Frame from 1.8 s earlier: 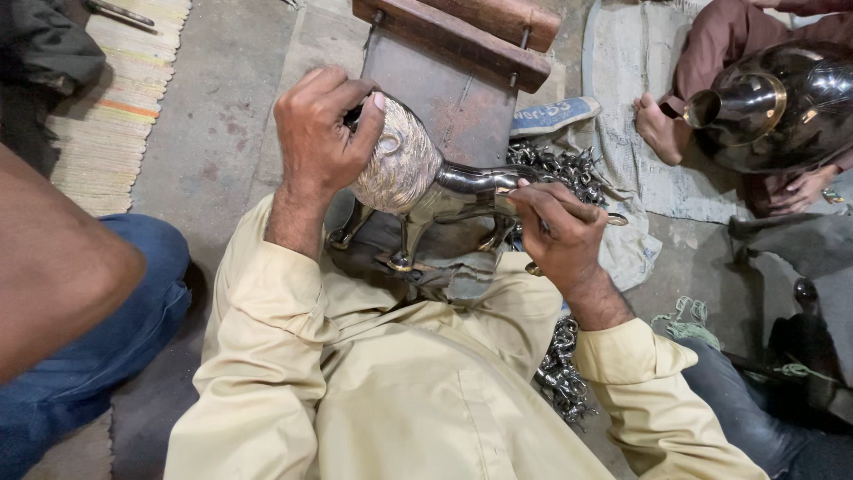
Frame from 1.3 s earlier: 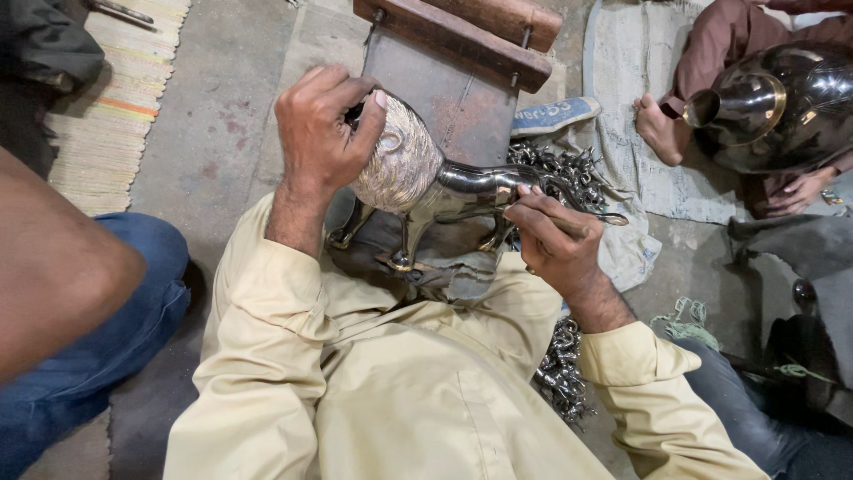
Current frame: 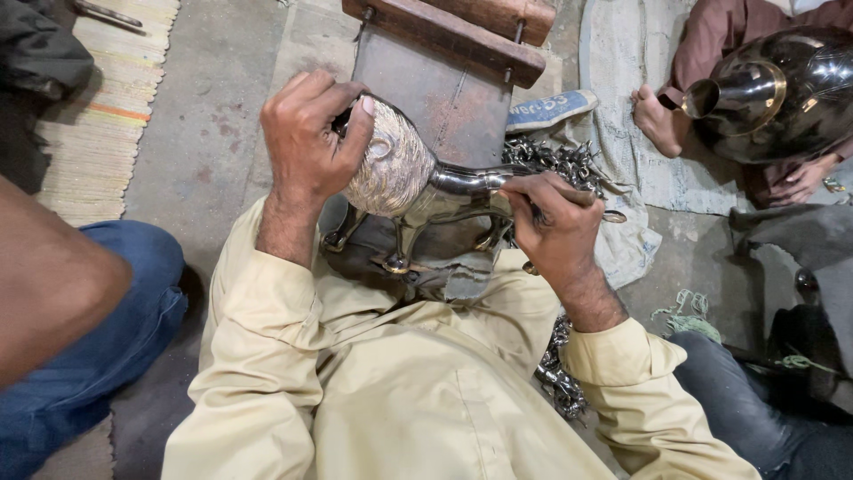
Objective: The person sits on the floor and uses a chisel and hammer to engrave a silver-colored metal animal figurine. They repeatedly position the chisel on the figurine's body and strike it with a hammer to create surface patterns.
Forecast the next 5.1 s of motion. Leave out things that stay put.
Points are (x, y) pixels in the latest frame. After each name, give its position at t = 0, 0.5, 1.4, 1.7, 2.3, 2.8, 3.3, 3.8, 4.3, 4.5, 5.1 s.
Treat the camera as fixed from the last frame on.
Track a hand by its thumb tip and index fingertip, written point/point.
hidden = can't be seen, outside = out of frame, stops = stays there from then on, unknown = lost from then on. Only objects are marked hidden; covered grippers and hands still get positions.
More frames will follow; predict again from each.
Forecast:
metal lion figurine: (440, 188) (442, 190) (440, 176) (431, 176) (429, 165) (419, 161) (417, 164) stops
thin engraving chisel: (566, 195) (561, 215) (557, 242) (518, 230) (494, 169) (481, 150) (481, 157) (481, 163) (481, 166) (483, 160) (480, 153)
left hand: (365, 101)/(360, 93) (366, 99)/(361, 94) (360, 77)/(357, 74) (363, 84)/(352, 85) (416, 215)/(379, 132) (412, 211)/(380, 130) stops
right hand: (506, 191)/(508, 184) (513, 204)/(507, 201) (503, 231)/(506, 226) (467, 231)/(468, 222) (445, 173)/(444, 160) (434, 158)/(438, 153) (431, 163)/(435, 157) (433, 176)/(436, 169) (434, 183)/(435, 174) (436, 169)/(439, 161) (431, 155)/(437, 152)

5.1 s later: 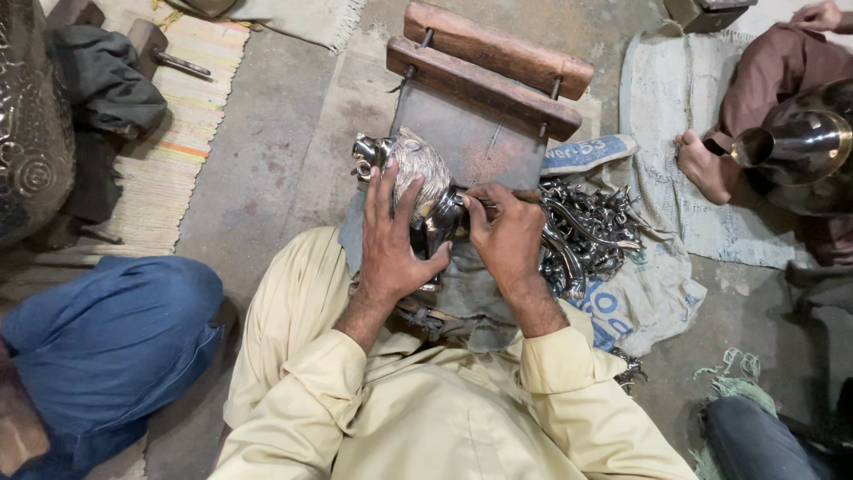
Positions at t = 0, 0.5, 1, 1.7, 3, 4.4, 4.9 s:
metal lion figurine: (449, 208) (451, 208) (456, 208) (461, 205) (484, 230) stops
thin engraving chisel: (513, 196) (514, 204) (520, 208) (628, 288) (536, 263) stops
left hand: (443, 246)/(419, 176) (444, 244)/(418, 174) (444, 244)/(418, 173) (457, 289)/(445, 285) (467, 332)/(455, 319) stops
right hand: (467, 197)/(473, 194) (471, 213)/(474, 210) (471, 215)/(474, 209) (580, 271)/(623, 257) (492, 252)/(496, 250) (494, 261)/(494, 256) (493, 269)/(493, 265)

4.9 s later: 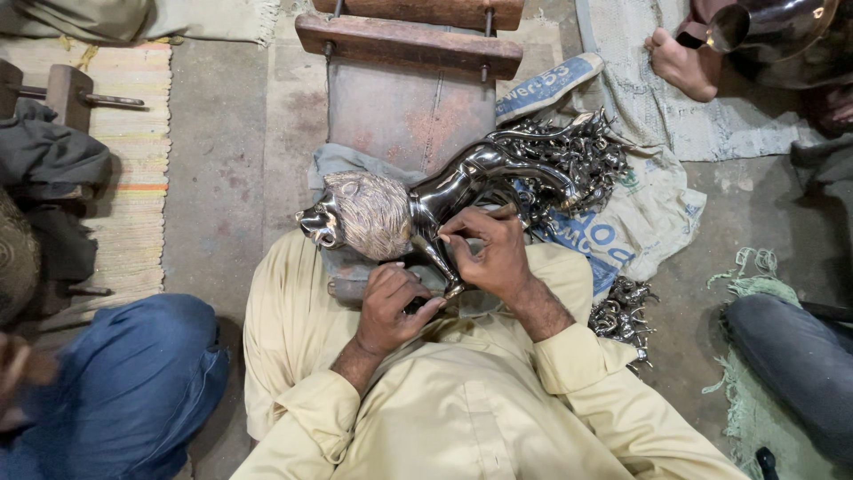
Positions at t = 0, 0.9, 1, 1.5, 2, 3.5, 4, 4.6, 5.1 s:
metal lion figurine: (431, 200) (432, 202) (434, 205) (436, 202) (435, 196) (428, 328) (425, 340) (425, 260) (428, 238)
thin engraving chisel: (490, 219) (562, 224) (596, 225) (597, 202) hidden (555, 300) (568, 298) (533, 189) (500, 87)
left hand: (441, 302)/(425, 296) (437, 303)/(423, 297) (435, 304)/(424, 298) (337, 264)/(337, 263) (327, 200)/(330, 199) (275, 364)/(297, 321) (338, 381)/(341, 371) (419, 381)/(381, 347) (447, 374)/(418, 342)
right hand: (450, 235)/(448, 232) (525, 222)/(524, 226) (565, 219)/(559, 233) (581, 195)/(564, 193) (564, 193)/(550, 205) (516, 356)/(520, 300) (565, 305)/(548, 320) (500, 134)/(504, 145) (464, 125)/(469, 117)

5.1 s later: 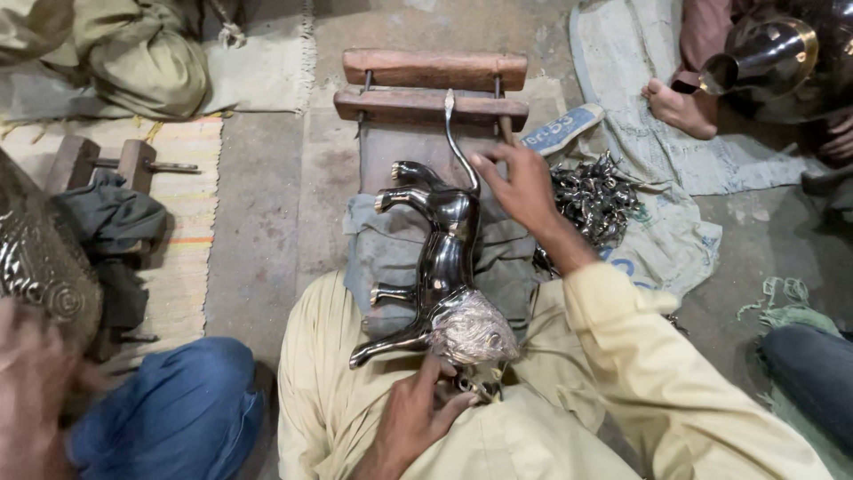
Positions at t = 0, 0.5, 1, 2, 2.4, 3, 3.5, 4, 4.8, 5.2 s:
metal lion figurine: (449, 267) (453, 268) (470, 257) (476, 257) (477, 252) (475, 254) (473, 247) (479, 241) (458, 241) (433, 245)
thin engraving chisel: (507, 132) (572, 288) (581, 287) (563, 276) (566, 276) (566, 275) (565, 271) (593, 281) (620, 350) hidden
low wooden workbench with clamp: (426, 149) (426, 149) (426, 149) (437, 160) (451, 158) (451, 150) (431, 152) stops
left hand: (473, 395)/(444, 365) (443, 362)/(419, 318) (482, 348)/(449, 318) (366, 142)/(348, 118) (384, 162)/(377, 91) (407, 140)/(415, 83) (446, 215)/(437, 171) (471, 289)/(449, 246) (438, 282)/(427, 282) (418, 283)/(403, 286)
right hand: (476, 165)/(481, 159) (549, 300)/(537, 303) (531, 315)/(539, 290) (534, 309)/(535, 288) (538, 307)/(534, 285) (535, 305)/(534, 283) (529, 304)/(534, 281) (559, 295)/(545, 303) (611, 337)/(602, 336) (585, 470)/(587, 458)

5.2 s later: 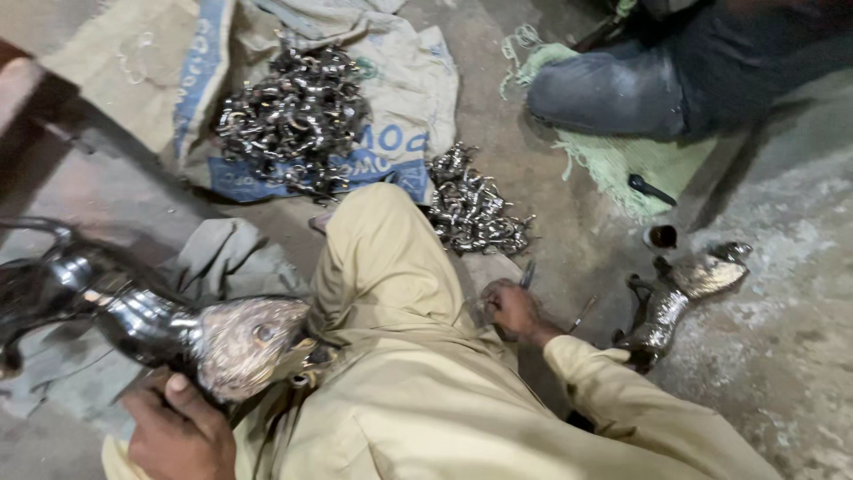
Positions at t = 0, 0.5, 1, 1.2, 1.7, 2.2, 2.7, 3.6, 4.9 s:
metal lion figurine: (153, 324) (160, 322) (140, 335) (157, 323) (119, 340) (114, 335) (113, 335) (131, 334) (173, 329)
metal divider compass: (525, 277) (528, 289) (450, 199) (349, 221) (163, 279) (147, 294) (123, 293) (72, 318) hidden
left hand: (176, 379)/(172, 388) (187, 371)/(177, 373) (168, 382)/(155, 382) (160, 389)/(149, 384) (187, 356)/(101, 345) (188, 358)/(108, 337) (187, 358)/(111, 335) (188, 353)/(84, 341) (202, 347)/(122, 322)
right hand: (488, 306)/(484, 296) (506, 289)/(531, 271) (443, 203)/(442, 199) (339, 235)/(330, 216) (190, 295)/(156, 266) (167, 317)/(129, 284) (144, 305)/(117, 285) (111, 279)/(82, 311) (97, 301)/(67, 301)

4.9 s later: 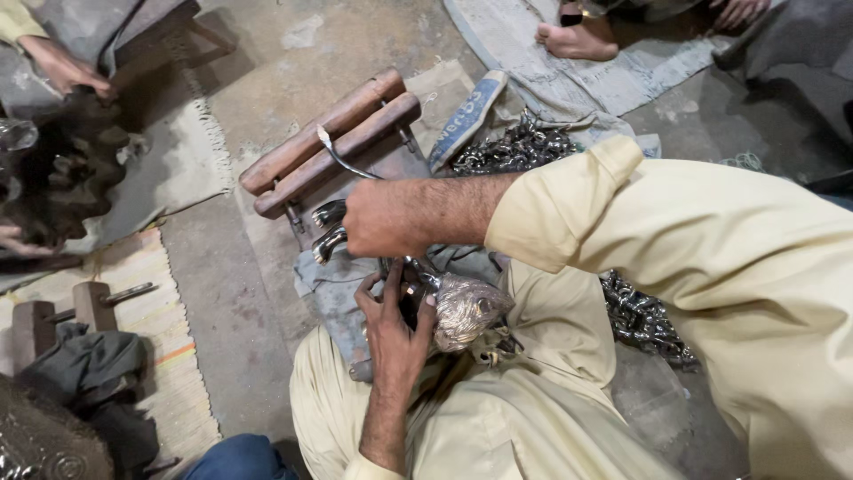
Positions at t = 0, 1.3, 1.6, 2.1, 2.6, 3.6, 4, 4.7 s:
metal lion figurine: (420, 280) (385, 269) (387, 291) (389, 278) (389, 280) (387, 281) (386, 301) (376, 284)
metal divider compass: hidden hidden hidden (382, 252) (389, 263) (402, 285) hidden hidden
left hand: (430, 302)/(396, 261) (426, 325)/(397, 324) (425, 328)/(396, 325) (423, 326)/(396, 322) (423, 327)/(391, 320) (428, 335)/(398, 298) stops
right hand: (399, 239)/(387, 232) (414, 247)/(415, 239) (395, 271)/(391, 263) (409, 247)/(399, 244) (386, 238)/(378, 236) (417, 287)/(402, 277) (402, 289)/(405, 283) (404, 282)/(408, 278)

